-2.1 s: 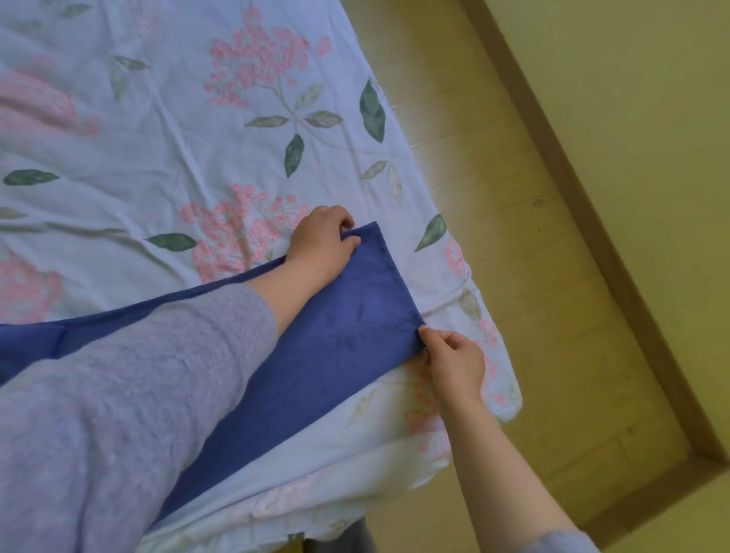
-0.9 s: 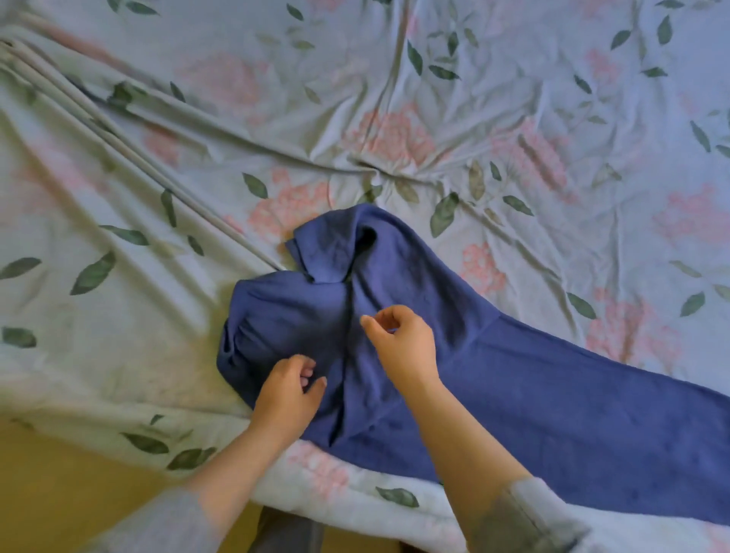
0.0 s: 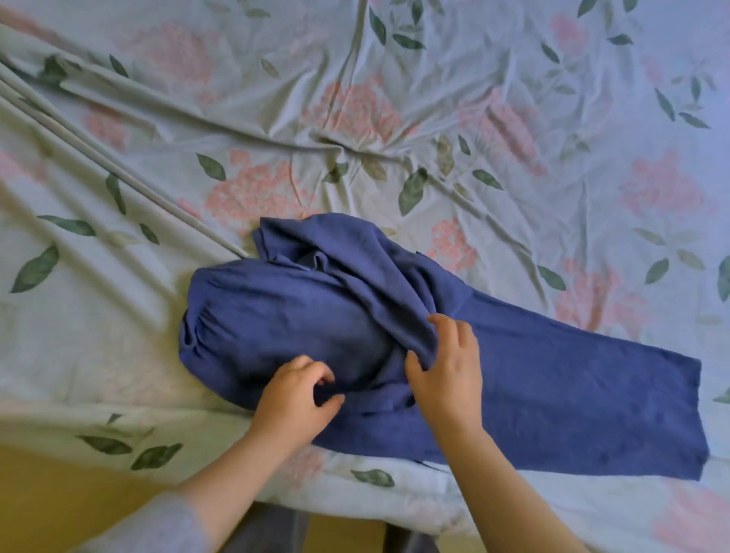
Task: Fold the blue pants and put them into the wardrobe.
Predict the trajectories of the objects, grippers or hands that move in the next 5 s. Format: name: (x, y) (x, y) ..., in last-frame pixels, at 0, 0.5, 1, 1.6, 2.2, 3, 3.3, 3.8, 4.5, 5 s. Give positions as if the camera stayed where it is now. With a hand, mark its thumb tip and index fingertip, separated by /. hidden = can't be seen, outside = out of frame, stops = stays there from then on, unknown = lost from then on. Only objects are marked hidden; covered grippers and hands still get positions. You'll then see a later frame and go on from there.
blue pants: (394, 342) (420, 368) (441, 372) (455, 365) (468, 364) (479, 377) (478, 378) (496, 353) (497, 330) (471, 341)
left hand: (341, 396)/(329, 384) (324, 411)/(315, 419) (397, 418)/(377, 394) (408, 404)/(419, 393) (453, 418)/(456, 405) (522, 427)/(517, 415) (548, 462)/(544, 451) (580, 350)/(570, 330) (591, 331)/(584, 328) (546, 335)/(544, 319)
right hand: (413, 351)/(429, 319) (448, 279)/(438, 280) (526, 370)/(577, 359) (656, 436)/(649, 443) (696, 424)/(699, 432) (672, 380)/(676, 402) (676, 386)/(669, 395) (669, 419)/(703, 449) (690, 374)/(678, 386) (684, 399)/(690, 399)

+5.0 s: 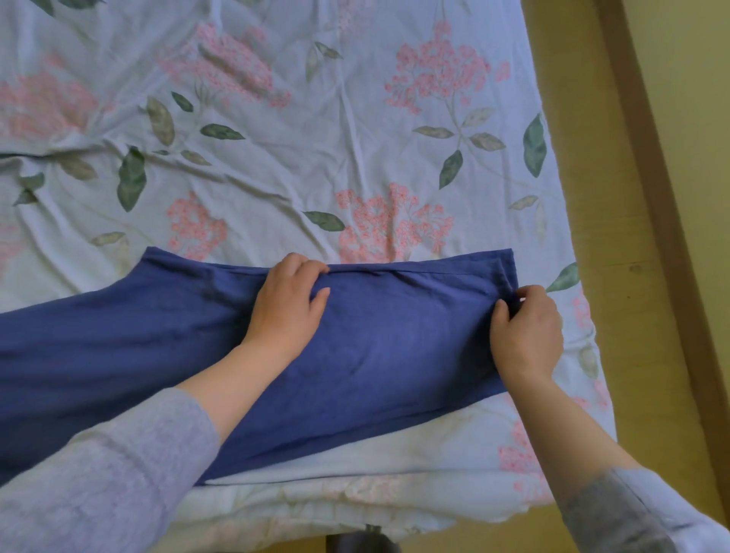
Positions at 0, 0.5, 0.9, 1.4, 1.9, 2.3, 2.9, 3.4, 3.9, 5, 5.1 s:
blue pants: (217, 331) (225, 374) (204, 378) (222, 369) (160, 384) (116, 404) (271, 365) (330, 345) (300, 324) (373, 376) (348, 384)
left hand: (323, 289)/(322, 270) (190, 312)/(176, 274) (155, 327)/(123, 278) (11, 399)/outside outside outside (249, 397)/(245, 342) (329, 382)/(321, 318) (358, 341)/(370, 318) (493, 258)/(484, 261) (470, 253)/(471, 256)
right hand: (506, 302)/(517, 299) (247, 276)/(246, 268) (261, 262)/(262, 250) (114, 349)/(154, 308) (92, 365)/(134, 320) (155, 369)/(170, 339) (345, 396)/(349, 370) (395, 377)/(399, 356) (472, 366)/(467, 345) (520, 380)/(540, 414) (510, 387)/(531, 426)

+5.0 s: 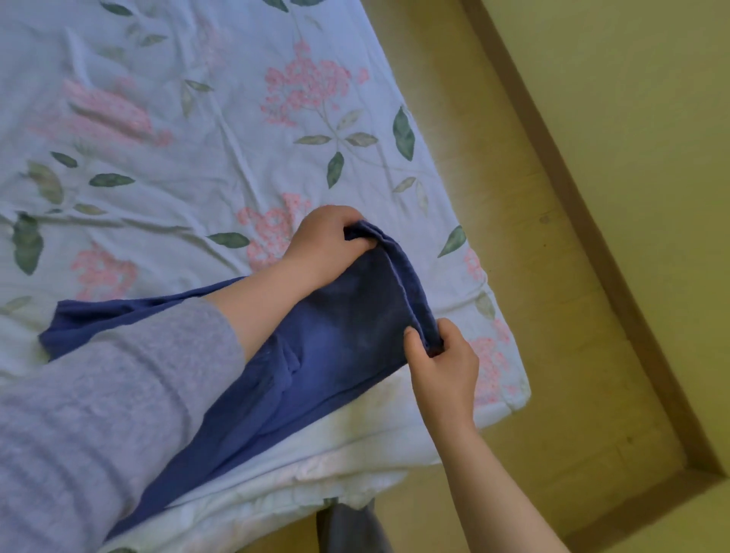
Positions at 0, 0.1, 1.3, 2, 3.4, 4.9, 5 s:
blue pants: (285, 365) (257, 376) (174, 392) (150, 404) hidden hidden hidden
left hand: (369, 238)/(364, 242) (341, 238)/(342, 240) (130, 403)/(80, 414) (101, 407)/(61, 377) unknown
right hand: (413, 334)/(429, 357) (397, 341)/(413, 367) (249, 384)/(278, 364) (198, 356)/(219, 358) unknown

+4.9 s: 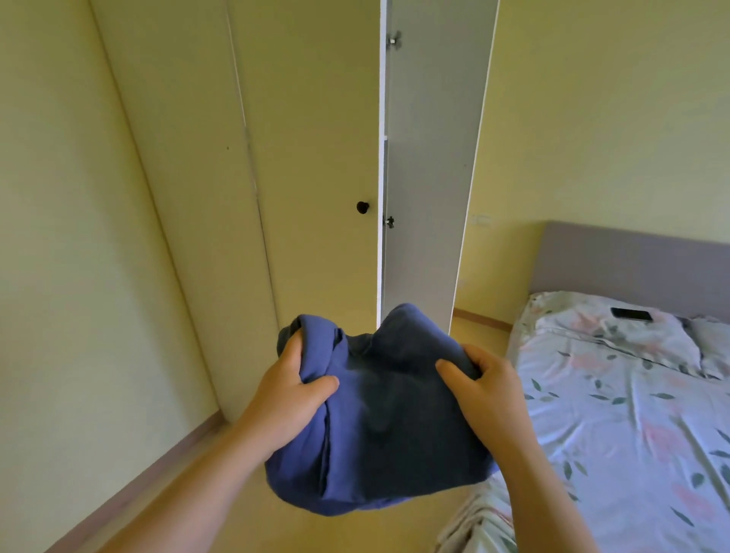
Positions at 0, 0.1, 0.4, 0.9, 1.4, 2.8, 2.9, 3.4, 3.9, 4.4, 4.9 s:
blue pants: (382, 413) (378, 388) (391, 337) (460, 288) (474, 229) (365, 119) (350, 115) (291, 92) (274, 129) (299, 126) (299, 126)
left hand: (332, 376)/(324, 323) (337, 354)/(331, 307) (369, 308)/(370, 272) (445, 273)/(446, 245) (459, 230)/(457, 211) (344, 107)/(334, 84) (330, 103)/(319, 81) (272, 77)/(260, 58) (256, 119)/(250, 127) (301, 108)/(298, 106) (351, 116)/(350, 111)
right hand: (444, 362)/(441, 369) (433, 343)/(431, 350) (442, 308)/(443, 316) (501, 270)/(501, 276) (496, 210)/(493, 211) (376, 95)/(374, 97) (362, 90)/(361, 94) (303, 72)/(311, 76) (290, 116)/(290, 115) (324, 108)/(323, 109) (369, 115)/(368, 111)

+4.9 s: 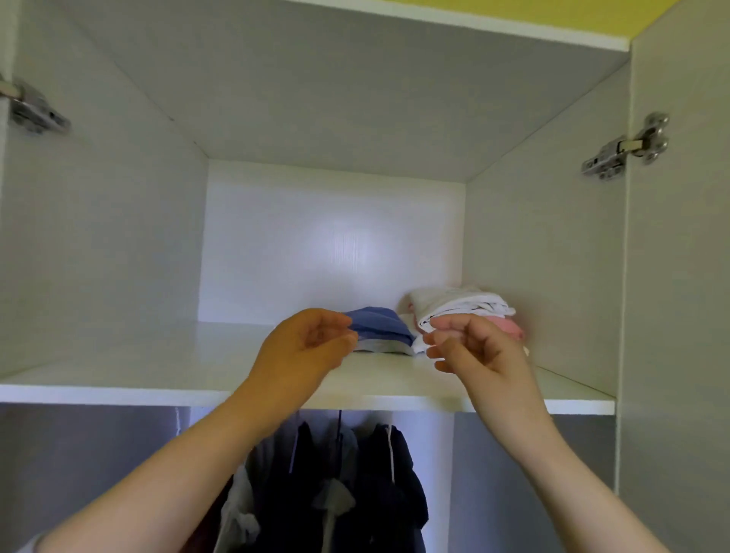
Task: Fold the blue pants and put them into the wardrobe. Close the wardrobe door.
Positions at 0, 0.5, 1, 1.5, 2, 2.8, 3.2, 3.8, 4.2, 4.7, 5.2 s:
white wardrobe door with black knob: outside outside outside outside outside (122, 328) (139, 313) (85, 334) stops
white wardrobe door with black knob: (681, 291) (681, 291) (681, 291) (681, 291) (681, 291) (681, 291) (681, 291) (681, 291) (681, 291) outside outside
left hand: (348, 340)/(352, 326) (182, 442)/(197, 403) unknown
right hand: (440, 342)/(430, 329) (362, 377)/(350, 357) unknown

